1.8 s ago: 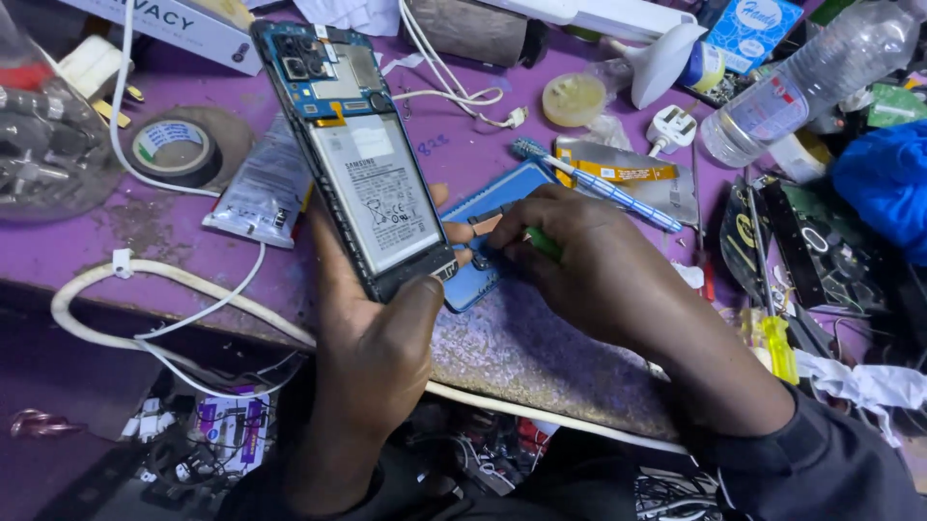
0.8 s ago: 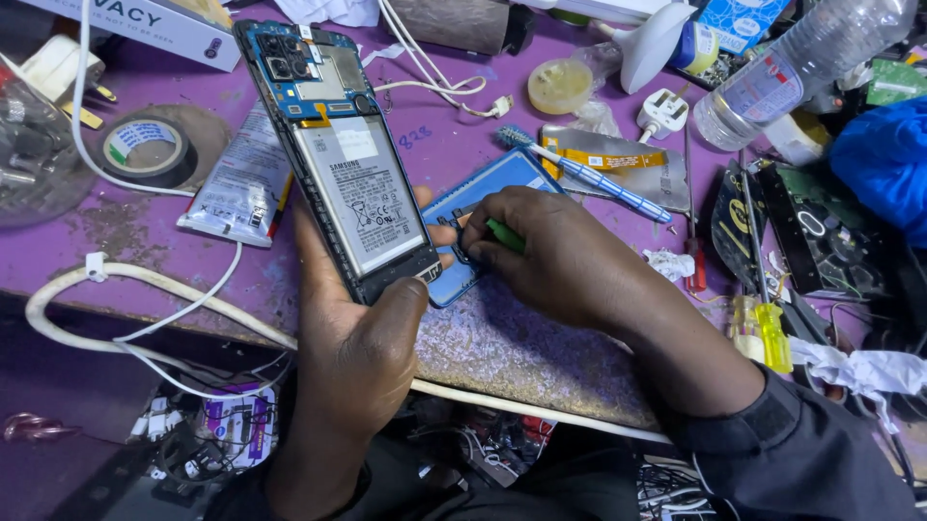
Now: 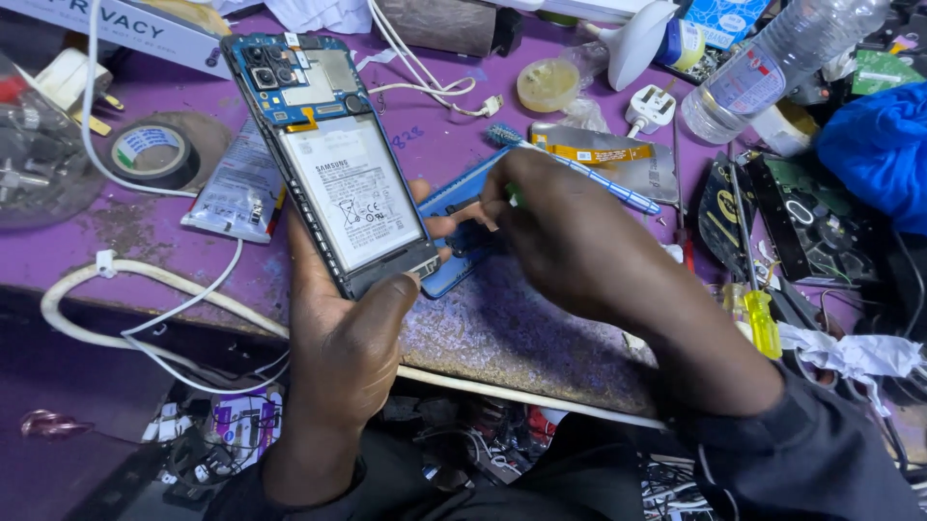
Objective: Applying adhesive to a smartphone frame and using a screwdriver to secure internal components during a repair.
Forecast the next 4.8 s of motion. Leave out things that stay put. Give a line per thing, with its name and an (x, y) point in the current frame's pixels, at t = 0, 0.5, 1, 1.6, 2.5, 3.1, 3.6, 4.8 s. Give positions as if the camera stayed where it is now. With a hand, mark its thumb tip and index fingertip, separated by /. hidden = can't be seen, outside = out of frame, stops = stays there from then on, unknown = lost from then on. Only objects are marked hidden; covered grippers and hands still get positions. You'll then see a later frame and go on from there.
opened Samsung smartphone: (330, 166) (543, 210) (559, 214) (556, 219) (544, 219) (523, 196) (554, 206) (561, 219)
green-handled screwdriver: (514, 200) (733, 282) (722, 325) (696, 332) (732, 306) (724, 329) hidden (671, 307)
left hand: (415, 270)/(343, 161) (594, 319)/(574, 212) (599, 315)/(590, 214) (600, 317)/(561, 202) (595, 312)/(547, 203) (578, 292)/(534, 188) (589, 298)/(556, 201) (619, 303)/(579, 225)
right hand: (500, 209)/(494, 213) (646, 273)/(669, 256) (645, 312)/(684, 293) (631, 314)/(652, 299) (683, 284)/(679, 281) (675, 333)/(661, 318) (656, 340)/(655, 342) (631, 302)/(627, 311)

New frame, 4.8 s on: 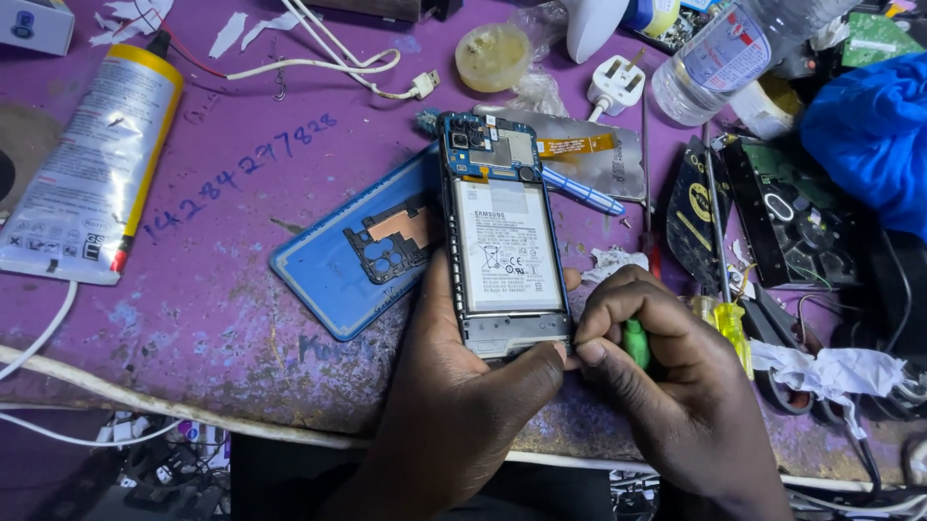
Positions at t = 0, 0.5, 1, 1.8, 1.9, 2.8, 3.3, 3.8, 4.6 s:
opened Samsung smartphone: (503, 236) (504, 226) (512, 222) (514, 231) (516, 230) (521, 220) (517, 215) stops
green-handled screwdriver: (636, 347) (637, 350) (644, 353) (651, 358) (650, 354) (649, 340) (758, 356) (708, 341) (688, 338)
left hand: (571, 348)/(526, 240) (564, 348)/(521, 243) (571, 352)/(516, 237) (578, 357)/(530, 251) (581, 358)/(515, 237) (593, 345)/(537, 244) (579, 343)/(512, 227) (573, 336)/(506, 226) (574, 335)/(514, 229)
right hand: (588, 341)/(584, 348) (579, 342)/(581, 349) (580, 356)/(586, 355) (588, 362)/(589, 355) (592, 355)/(586, 352) (608, 331)/(587, 324) (810, 344)/(803, 307) (683, 353)/(764, 331) (659, 352)/(736, 328)

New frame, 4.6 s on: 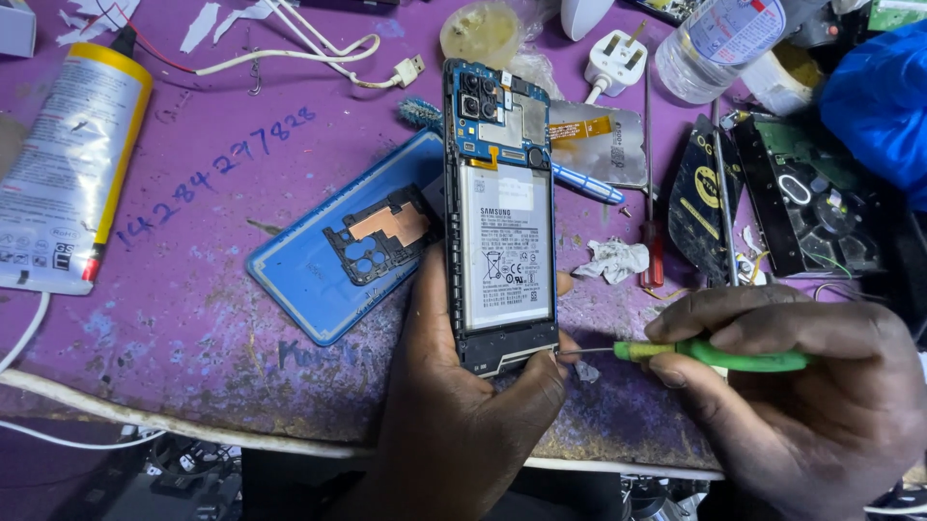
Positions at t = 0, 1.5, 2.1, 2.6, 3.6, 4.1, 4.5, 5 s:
opened Samsung smartphone: (503, 217) (512, 216) (510, 215) (510, 218) (507, 216) (503, 223) (39, 134) (103, 177)
green-handled screwdriver: (688, 352) (677, 370) (674, 380) (672, 376) (669, 379) (810, 373) (659, 277) (429, 250)
left hand: (562, 351)/(498, 235) (560, 353)/(515, 248) (570, 350)/(498, 235) (568, 352)/(524, 255) (555, 357)/(522, 258) (540, 354)/(501, 237) (170, 357)/(120, 133) (205, 329)/(153, 168)
right hand: (657, 366)/(742, 343) (672, 400)/(686, 333) (680, 416)/(696, 346) (665, 401)/(711, 370) (664, 409)/(708, 368) (767, 377)/(782, 339) (562, 282)/(549, 303) (404, 276)/(371, 269)

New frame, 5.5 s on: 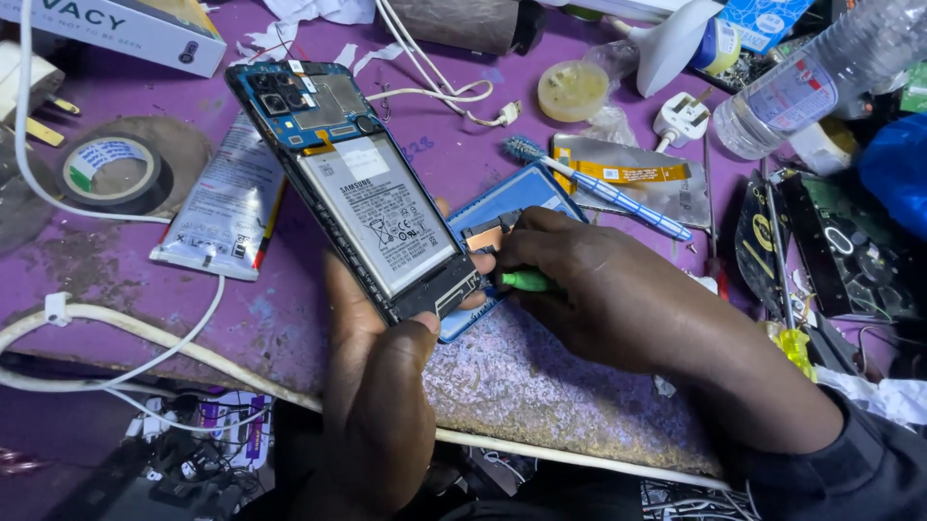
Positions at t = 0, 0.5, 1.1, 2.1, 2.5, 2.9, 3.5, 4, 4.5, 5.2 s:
opened Samsung smartphone: (355, 192) (363, 194) (361, 200) (359, 204) (355, 199) (358, 203) (577, 232) (731, 373) (743, 485) (712, 503)
green-handled screwdriver: (530, 281) (530, 280) (534, 282) (530, 290) (525, 285) (540, 272) (894, 254) (922, 431) (828, 450) (759, 384)
left hand: (426, 332)/(402, 196) (430, 326)/(420, 204) (432, 339)/(417, 211) (431, 342)/(400, 205) (429, 344)/(384, 197) (431, 331)/(397, 208) (575, 385)/(568, 267) (703, 431)/(699, 388) (668, 380)/(636, 435) (671, 413)/(632, 449)
right hand: (509, 297)/(470, 274) (516, 297)/(475, 271) (517, 305)/(474, 290) (527, 312)/(470, 284) (539, 306)/(479, 284) (510, 298)/(513, 289) (785, 246)/(793, 241) (829, 413)/(831, 410) (772, 433)/(758, 439) (700, 401)/(706, 391)

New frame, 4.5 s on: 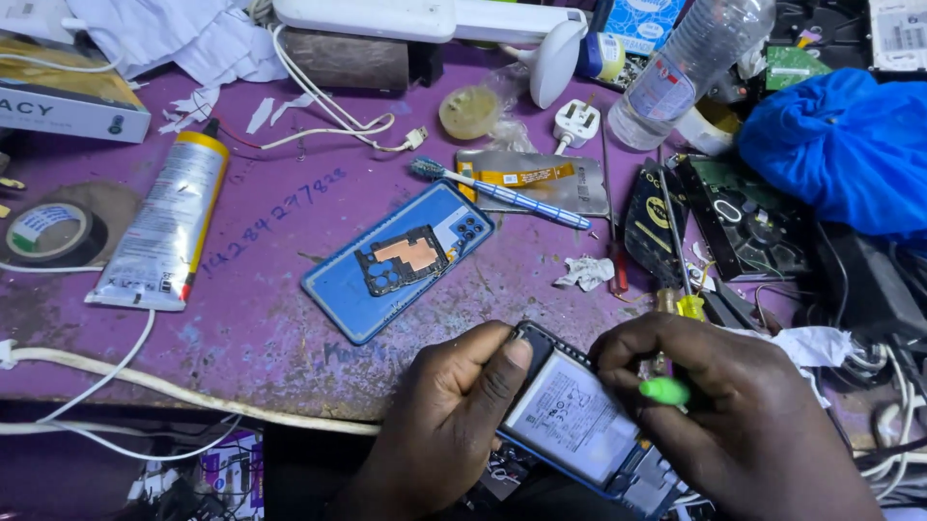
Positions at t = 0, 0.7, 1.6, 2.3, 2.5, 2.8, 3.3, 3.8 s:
opened Samsung smartphone: (594, 431) (582, 454) (566, 444) (569, 450) (566, 451) (568, 457) (575, 450) (568, 449)
green-handled screwdriver: (668, 391) (611, 343) (599, 325) (595, 328) (595, 329) (599, 330) (702, 322) (641, 277)
left hand: (525, 349)/(510, 403) (548, 381)/(515, 418) (547, 368)/(519, 404) (547, 369)/(505, 405) (558, 365)/(510, 408) (565, 362)/(512, 410) (549, 354)/(513, 395) (540, 351)/(555, 387)
right hand: (627, 384)/(612, 391) (565, 365)/(573, 357) (558, 360)/(566, 348) (558, 367)/(567, 357) (558, 369)/(565, 358) (560, 373)/(569, 359) (732, 286)/(667, 290) (628, 310)/(671, 230)

